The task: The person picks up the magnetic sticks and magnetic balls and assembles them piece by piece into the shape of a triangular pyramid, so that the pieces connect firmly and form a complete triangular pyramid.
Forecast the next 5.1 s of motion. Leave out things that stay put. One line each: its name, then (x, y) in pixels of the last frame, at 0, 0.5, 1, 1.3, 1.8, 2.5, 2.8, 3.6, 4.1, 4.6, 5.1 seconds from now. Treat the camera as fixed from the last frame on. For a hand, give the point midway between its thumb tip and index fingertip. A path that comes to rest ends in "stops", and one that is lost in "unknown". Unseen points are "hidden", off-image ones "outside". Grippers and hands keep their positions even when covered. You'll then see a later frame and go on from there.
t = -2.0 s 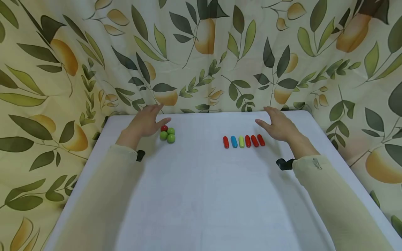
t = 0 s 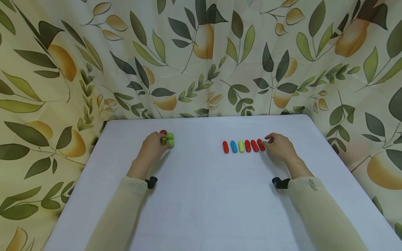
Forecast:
green magnetic ball: (170, 144) (170, 143) (171, 145) (172, 145) (172, 145) (177, 144) (180, 144) (191, 150) (199, 155) (200, 157) (201, 159)
red magnetic stick: (261, 145) (261, 145) (262, 145) (261, 144) (263, 143) (257, 139) (249, 138) (228, 147) (217, 154) (213, 159) (211, 160)
left hand: (176, 141) (177, 143) (178, 145) (180, 145) (180, 144) (185, 144) (188, 145) (199, 150) (206, 156) (209, 156) (211, 159)
right hand: (271, 141) (271, 142) (271, 145) (270, 147) (271, 145) (265, 140) (257, 140) (235, 148) (225, 156) (220, 160) (218, 162)

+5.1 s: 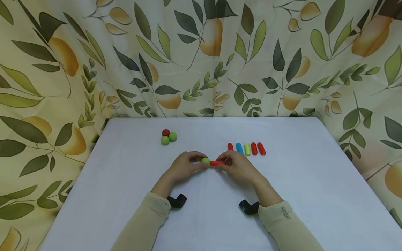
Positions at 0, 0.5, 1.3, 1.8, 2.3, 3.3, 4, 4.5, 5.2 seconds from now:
left hand: (215, 162) (214, 162) (213, 162) (212, 162) (212, 162) (213, 161) (214, 161) (213, 160) (175, 139)

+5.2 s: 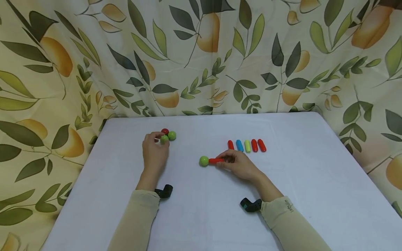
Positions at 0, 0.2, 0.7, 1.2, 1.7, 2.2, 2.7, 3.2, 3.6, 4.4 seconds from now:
green magnetic ball: (203, 161) (204, 161) (204, 161) (204, 161) (204, 162) (204, 163) (205, 165) (211, 167) (213, 170) (223, 175)
green magnetic ball: (165, 139) (165, 139) (165, 139) (165, 143) (166, 144) (170, 142) (179, 144) (184, 145) (192, 148) (205, 155)
left hand: (174, 138) (174, 139) (175, 140) (174, 142) (175, 143) (180, 142) (188, 143) (194, 145) (202, 147) (214, 154)
right hand: (224, 162) (224, 162) (224, 162) (224, 162) (224, 162) (225, 162) (225, 161) (226, 153) (226, 153) (223, 156)

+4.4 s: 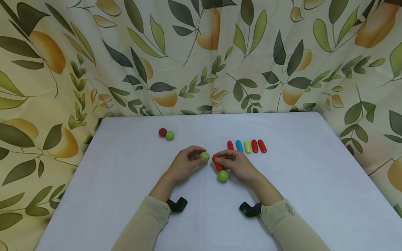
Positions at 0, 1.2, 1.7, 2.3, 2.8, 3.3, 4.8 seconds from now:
green magnetic ball: (223, 176) (225, 175) (225, 174) (226, 172) (226, 166) (226, 164) (229, 167)
green magnetic ball: (205, 156) (205, 157) (205, 157) (203, 157) (202, 161) (202, 163) (204, 167)
left hand: (214, 155) (214, 157) (214, 157) (212, 157) (213, 160) (212, 162) (213, 167)
right hand: (222, 157) (220, 161) (220, 161) (220, 161) (220, 164) (220, 164) (269, 144)

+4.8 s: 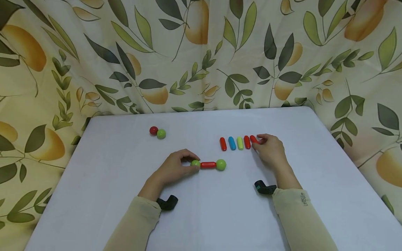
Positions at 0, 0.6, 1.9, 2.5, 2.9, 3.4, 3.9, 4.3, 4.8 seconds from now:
green magnetic ball: (221, 165) (221, 167) (216, 176) (214, 178) (212, 180) (207, 184) stops
red magnetic stick: (208, 165) (208, 166) (205, 168) (204, 169) (203, 170) (201, 171) stops
red magnetic stick: (254, 141) (255, 137) (228, 141) (217, 151) (212, 155) (208, 161) (207, 162) stops
right hand: (262, 140) (262, 137) (236, 143) (226, 152) (220, 156) (216, 161) stops

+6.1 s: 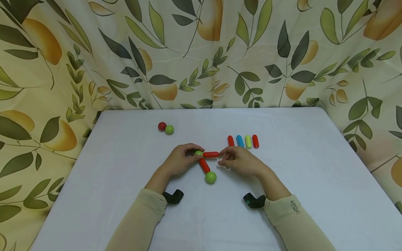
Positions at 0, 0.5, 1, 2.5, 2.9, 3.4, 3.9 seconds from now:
green magnetic ball: (210, 178) (214, 175) (218, 172) (221, 163) stops
green magnetic ball: (199, 155) (199, 154) (199, 155) (197, 160) (196, 161) (197, 166) (197, 165)
red magnetic stick: (211, 154) (211, 152) (210, 150) (204, 152) stops
left hand: (210, 154) (209, 154) (209, 154) (208, 159) (208, 158) (207, 156) (200, 146)

